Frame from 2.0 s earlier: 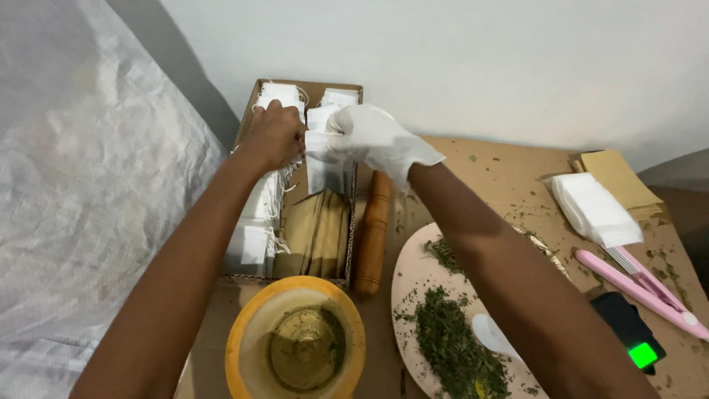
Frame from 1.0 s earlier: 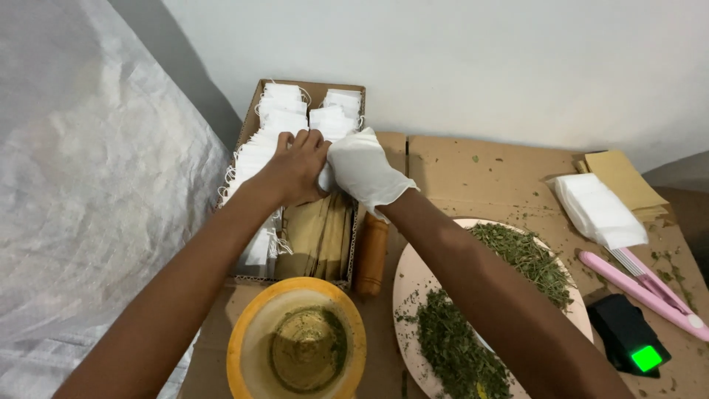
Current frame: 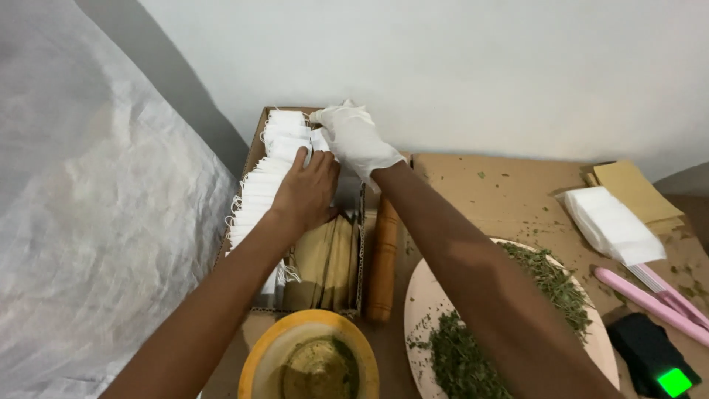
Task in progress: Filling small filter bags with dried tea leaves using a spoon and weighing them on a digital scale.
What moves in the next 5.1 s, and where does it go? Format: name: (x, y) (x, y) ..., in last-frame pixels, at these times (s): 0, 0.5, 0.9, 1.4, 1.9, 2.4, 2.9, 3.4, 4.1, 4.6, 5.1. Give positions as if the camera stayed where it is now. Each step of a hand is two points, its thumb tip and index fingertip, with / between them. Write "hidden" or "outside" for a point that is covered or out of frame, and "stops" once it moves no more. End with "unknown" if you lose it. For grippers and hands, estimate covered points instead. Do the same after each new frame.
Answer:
white drawstring filter bag: hidden hidden hidden hidden hidden hidden hidden hidden (631, 248) (652, 255) (581, 327)
left hand: (337, 211)/(331, 169) (335, 214)/(321, 175) (335, 212)/(324, 174) (334, 209)/(330, 176) (335, 206)/(326, 173) (407, 209)/(403, 200) (503, 266)/(496, 252) (551, 263)/(546, 252) (602, 250)/(604, 244) (649, 265)/(636, 262) (583, 307)/(570, 296)
right hand: (322, 133)/(314, 122) (337, 132)/(338, 132) (331, 140)/(332, 136) (329, 143)/(328, 130) (339, 136)/(343, 127) (433, 140)/(426, 134) (583, 262)/(578, 235) (674, 307)/(664, 293) (630, 263)/(626, 271) (707, 269)/(683, 271) (579, 310)/(575, 292)

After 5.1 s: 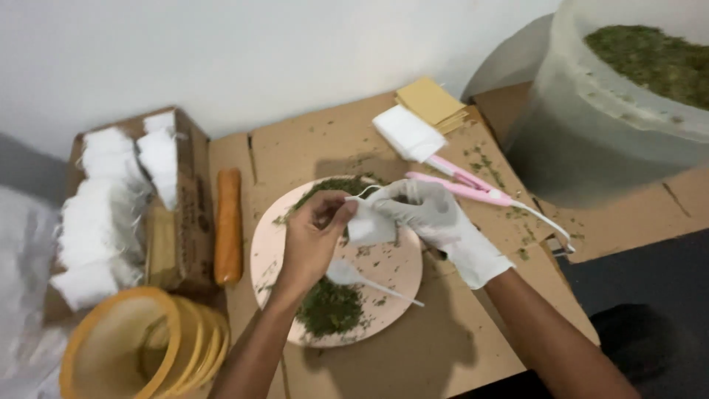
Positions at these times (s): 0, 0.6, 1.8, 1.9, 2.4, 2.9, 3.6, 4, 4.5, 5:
white drawstring filter bag: (369, 223) (336, 255) (326, 249) (327, 250) (319, 245) (315, 233) (329, 252) (338, 262) (352, 264) (353, 260)
left hand: (354, 206)/(352, 202) (325, 240)/(327, 240) (335, 252)/(329, 247) (337, 252)/(330, 247) (337, 247)/(326, 232) (327, 242)/(328, 230) (329, 243)/(329, 239) (334, 246)/(343, 245) (351, 255)/(356, 254) (367, 281)/(361, 238)
right hand: (367, 210)/(367, 198) (351, 241)/(351, 230) (348, 246)/(344, 239) (343, 245)/(342, 242) (346, 253)/(336, 244) (349, 257)/(338, 239) (344, 249)/(341, 224) (339, 262)/(331, 243) stops

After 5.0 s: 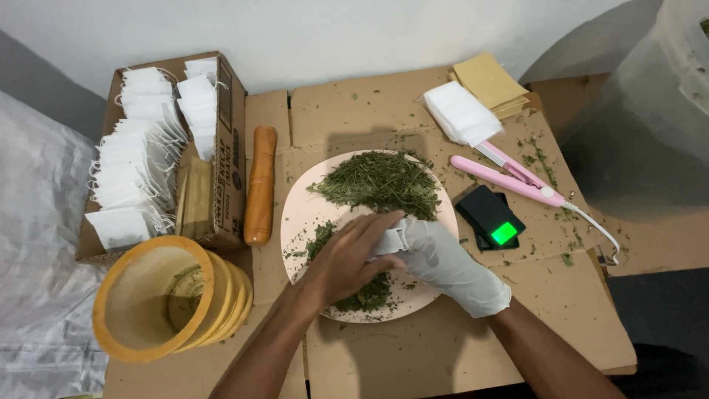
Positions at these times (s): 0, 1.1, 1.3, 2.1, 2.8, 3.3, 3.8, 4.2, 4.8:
white drawstring filter bag: (389, 238) (323, 219) (326, 219) (342, 223) (343, 222) (347, 226) (349, 227) (344, 225) (342, 227)
white plastic spoon: hidden (392, 223) (408, 238) (410, 243) (402, 229) (415, 201) (393, 200) (375, 210) (407, 217)
left hand: (403, 263)/(399, 217) (332, 230)/(328, 194) (337, 233)/(330, 192) (364, 243)/(347, 196) (360, 238)/(345, 194) (362, 245)/(350, 200) (364, 245)/(352, 200) (361, 243)/(348, 197) (357, 243)/(350, 196)
right hand: (375, 241)/(369, 221) (402, 238)/(386, 218) (416, 237)/(395, 230) (401, 231)/(404, 239) (405, 213)/(402, 220) (425, 176)/(417, 181) (398, 180)/(392, 183) (369, 205)/(364, 205) (412, 198)/(405, 209)

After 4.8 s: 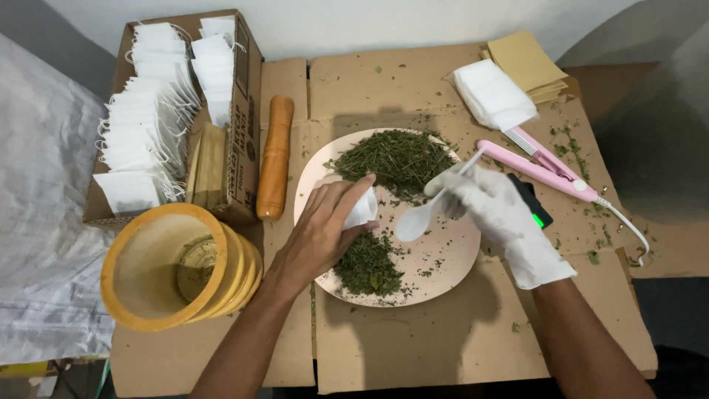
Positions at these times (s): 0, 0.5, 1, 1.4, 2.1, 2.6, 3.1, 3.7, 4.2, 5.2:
white drawstring filter bag: (361, 208) (357, 205) (355, 203) (358, 205) (362, 206) (346, 197) (346, 195) (350, 199) (360, 206) (368, 209)
white plastic spoon: (432, 203) (405, 217) (414, 214) (440, 188) (404, 190) (431, 173) (397, 202) (424, 195) (430, 182) (405, 179)
left hand: (375, 226)/(371, 177) (376, 226)/(365, 176) (371, 222)/(359, 174) (372, 226)/(360, 181) (375, 226)/(367, 179) (364, 211)/(354, 167) (361, 213)/(353, 167) (364, 214)/(354, 174) (373, 225)/(367, 182) (378, 232)/(377, 186)
right hand: (440, 182)/(430, 194) (410, 199)/(400, 209) (424, 192)/(409, 202) (456, 165)/(443, 166) (401, 176)/(394, 178) (443, 166)/(426, 169) (406, 192)/(401, 208) (436, 181)/(427, 190) (452, 163)/(436, 167) (409, 174)/(402, 174)

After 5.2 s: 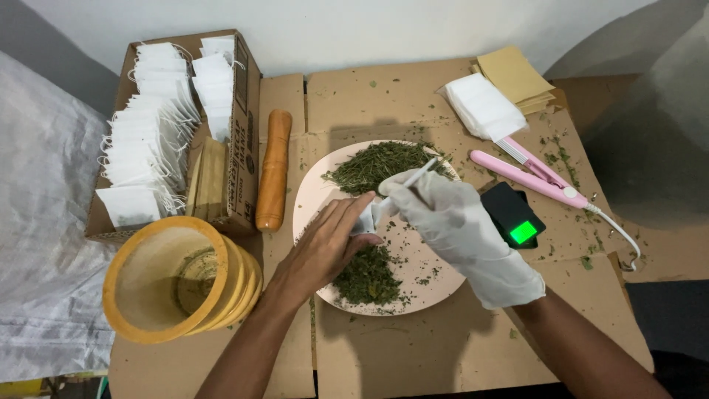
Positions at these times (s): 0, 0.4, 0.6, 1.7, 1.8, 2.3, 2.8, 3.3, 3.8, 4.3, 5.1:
white drawstring filter bag: (364, 219) (363, 213) (355, 214) (353, 213) (353, 212) (362, 216) (362, 214) (353, 210) (353, 213) stops
white plastic spoon: (400, 190) (392, 212) (393, 199) (416, 218) (424, 212) (429, 198) (398, 218) (435, 223) (410, 230) (415, 226) (417, 224)
left hand: (375, 241)/(372, 196) (373, 230)/(367, 187) (373, 229)/(366, 185) (369, 226)/(363, 185) (367, 227)/(361, 185) (377, 236)/(372, 195) (373, 230)/(368, 186) (369, 224)/(362, 184) (370, 229)/(360, 187) (372, 235)/(364, 192) (366, 233)/(364, 189)
right hand: (404, 184)/(397, 185) (389, 213)/(386, 196) (406, 205)/(395, 201) (434, 200)/(417, 205) (445, 193)/(431, 199) (448, 180)/(434, 188) (387, 220)/(387, 219) (438, 203)/(435, 218) (416, 212)/(406, 225) (426, 206)/(412, 216) (430, 205)/(414, 214)

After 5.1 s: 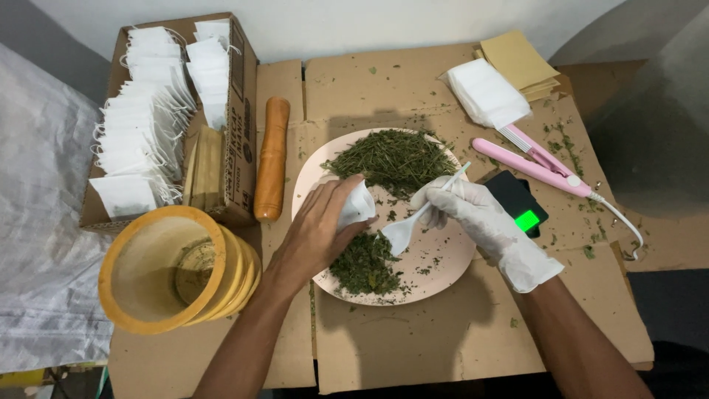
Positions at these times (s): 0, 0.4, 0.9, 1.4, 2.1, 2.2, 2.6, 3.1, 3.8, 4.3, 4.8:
white plastic spoon: (418, 214) (419, 213) (419, 212) (429, 194) (417, 183) (409, 180) (381, 194) (441, 188) (403, 225) (437, 198) (412, 190)
left hand: (366, 223)/(363, 177) (370, 225)/(371, 181) (368, 226)/(367, 182) (379, 233)/(370, 183) (375, 231)/(365, 187) (377, 231)/(368, 188) (376, 229)/(366, 185) (370, 220)/(359, 176) (373, 226)/(362, 182) (368, 223)/(362, 184) (372, 231)/(367, 189)
right hand: (431, 194)/(415, 204) (433, 191)/(417, 202) (433, 191)/(416, 202) (442, 174)/(428, 186) (428, 162)/(411, 170) (413, 165)/(399, 171) (390, 184)/(384, 180) (451, 171)/(440, 180) (412, 212)/(402, 223) (457, 181)/(448, 182) (421, 176)/(409, 179)

